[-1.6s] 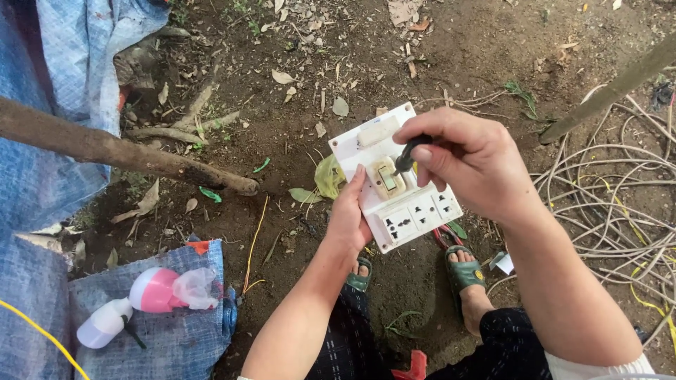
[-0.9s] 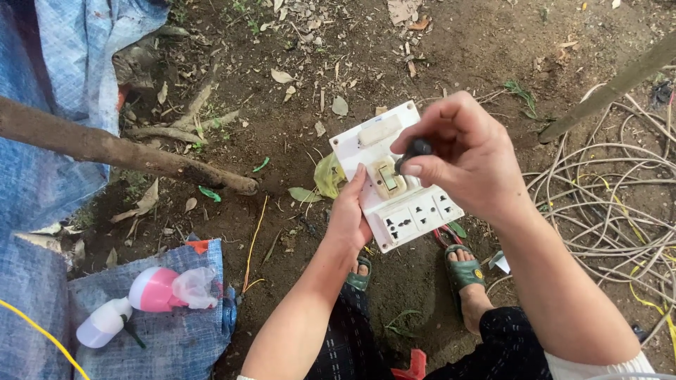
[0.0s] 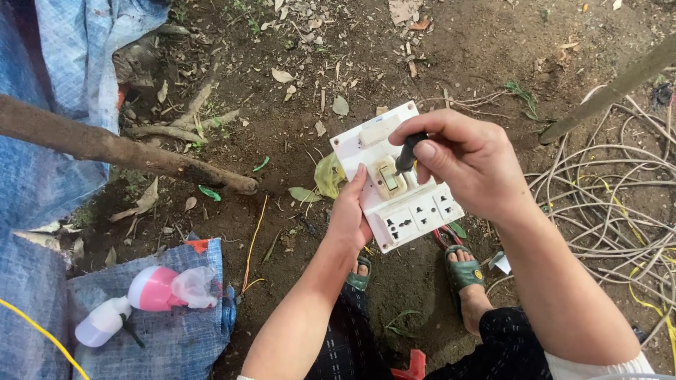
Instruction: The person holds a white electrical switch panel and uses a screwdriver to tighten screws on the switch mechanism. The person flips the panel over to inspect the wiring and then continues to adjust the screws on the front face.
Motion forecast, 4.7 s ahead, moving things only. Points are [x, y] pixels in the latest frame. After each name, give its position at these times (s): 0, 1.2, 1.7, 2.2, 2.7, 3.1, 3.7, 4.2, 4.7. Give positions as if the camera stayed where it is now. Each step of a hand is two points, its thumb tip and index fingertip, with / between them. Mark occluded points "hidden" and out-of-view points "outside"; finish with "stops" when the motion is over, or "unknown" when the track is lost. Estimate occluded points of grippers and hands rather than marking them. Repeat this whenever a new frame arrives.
black-handled screwdriver: [409, 154] [413, 154] [414, 156] [412, 158] [413, 157] [415, 152] [457, 130] [404, 167] [401, 168]
right hand: [413, 146]/[400, 137] [399, 166]/[421, 138] [401, 166]/[423, 138] [401, 167]/[408, 145] [400, 168]/[401, 148] [413, 152]/[409, 133] [446, 124]/[444, 106] [401, 179]/[399, 163] [400, 174]/[398, 163]

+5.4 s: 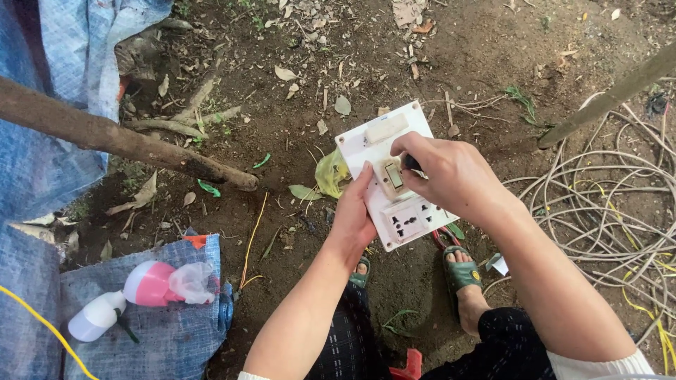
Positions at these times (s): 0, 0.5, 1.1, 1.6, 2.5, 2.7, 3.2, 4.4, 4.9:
black-handled screwdriver: [411, 163] [414, 166] [415, 162] [437, 154] [439, 167] [438, 167] [429, 169] [417, 170] [431, 155]
right hand: [409, 169]/[404, 152] [412, 179]/[401, 156] [410, 171]/[400, 152] [418, 165]/[410, 138] [416, 181]/[407, 156] [416, 181]/[407, 156] [418, 179]/[407, 158] [409, 182]/[402, 162] [417, 184]/[415, 153]

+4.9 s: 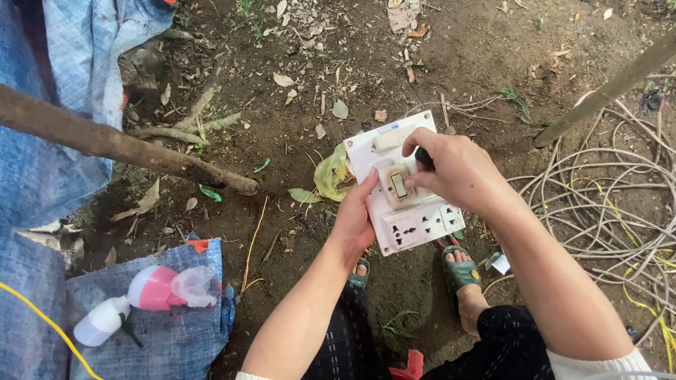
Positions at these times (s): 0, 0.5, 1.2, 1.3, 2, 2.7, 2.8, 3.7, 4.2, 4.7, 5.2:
black-handled screwdriver: [425, 157] [476, 123] [425, 147] [425, 147] [422, 148] [431, 147] [430, 150] [432, 151] [433, 149] [432, 153] [431, 154]
right hand: [411, 185]/[409, 155] [450, 126]/[446, 112] [402, 154]/[412, 137] [402, 154]/[412, 138] [417, 155]/[422, 138] [441, 147]/[425, 126] [433, 151]/[436, 135] [430, 153]/[434, 132] [448, 146]/[432, 130] [429, 155]/[438, 136] [426, 161]/[424, 136]

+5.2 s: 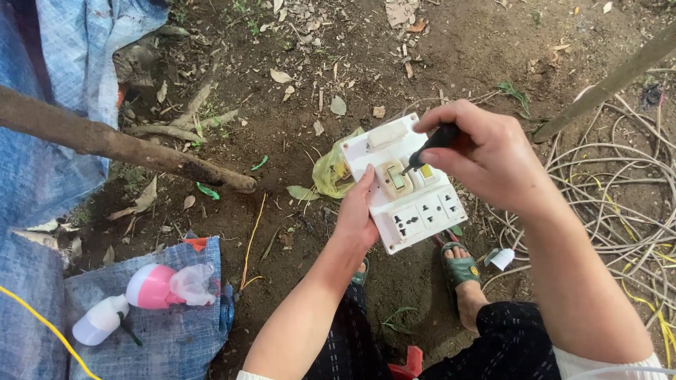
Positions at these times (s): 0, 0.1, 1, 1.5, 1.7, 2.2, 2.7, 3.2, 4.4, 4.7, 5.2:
right hand: [424, 155]/[422, 130] [429, 156]/[424, 133] [429, 154]/[434, 130] [441, 154]/[424, 134] [429, 154]/[425, 128] [431, 154]/[430, 140] [428, 155]/[432, 128] [444, 152]/[429, 129] [423, 153]/[437, 127] [429, 153]/[423, 136] [424, 159]/[429, 120]

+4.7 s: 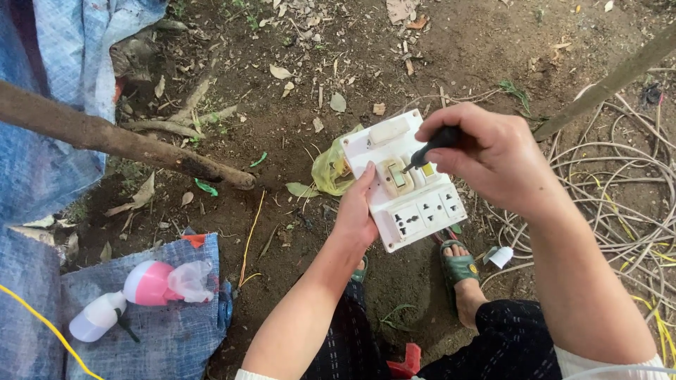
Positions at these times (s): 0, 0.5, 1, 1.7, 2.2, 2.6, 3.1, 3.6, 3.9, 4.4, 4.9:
white electrical switch panel: [404, 180] [404, 178] [403, 177] [404, 180] [401, 178] [388, 176] [383, 171] [380, 171] [382, 172] stops
black-handled screwdriver: [431, 148] [438, 150] [433, 146] [427, 145] [430, 143] [430, 155] [428, 159] [429, 170] [435, 174] [437, 175] [440, 179]
left hand: [377, 164]/[390, 171] [378, 163]/[393, 171] [376, 162]/[390, 168] [376, 165]/[390, 172] [371, 163]/[385, 171] [365, 163]/[377, 165] [364, 161]/[376, 160] [367, 164]/[373, 159] [371, 164]/[380, 160] stops
right hand: [432, 152]/[426, 135] [427, 159]/[432, 119] [432, 154]/[424, 123] [415, 162]/[425, 137] [419, 158]/[422, 125] [424, 165]/[435, 150] [449, 163]/[439, 144] [465, 179]/[453, 165] [444, 179]/[465, 181] [477, 190]/[452, 165] [444, 189]/[459, 174]

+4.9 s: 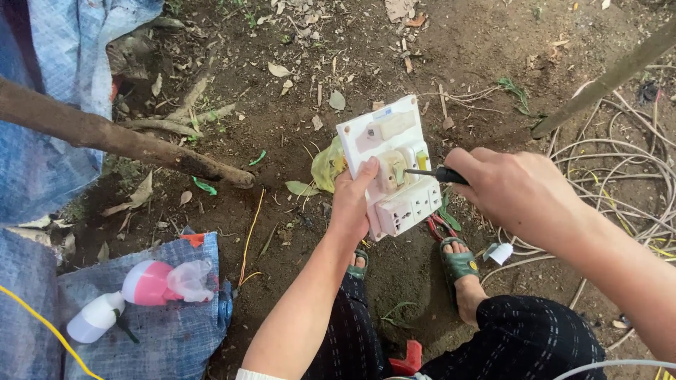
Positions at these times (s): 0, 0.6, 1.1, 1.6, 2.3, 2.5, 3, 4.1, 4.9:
left hand: [377, 161]/[384, 155] [378, 162]/[386, 159] [376, 162]/[379, 156] [380, 164]/[386, 162] [380, 164]/[383, 156] [392, 172]/[387, 156] [391, 169]/[387, 156] [394, 173]/[391, 177] [398, 178]/[397, 177]
right hand: [449, 186]/[463, 171] [475, 179]/[473, 178] [471, 181]/[469, 172] [449, 193]/[463, 174] [449, 186]/[467, 172] [466, 183]/[462, 168] [478, 182]/[461, 169] [445, 187]/[470, 177] [449, 199]/[470, 187]

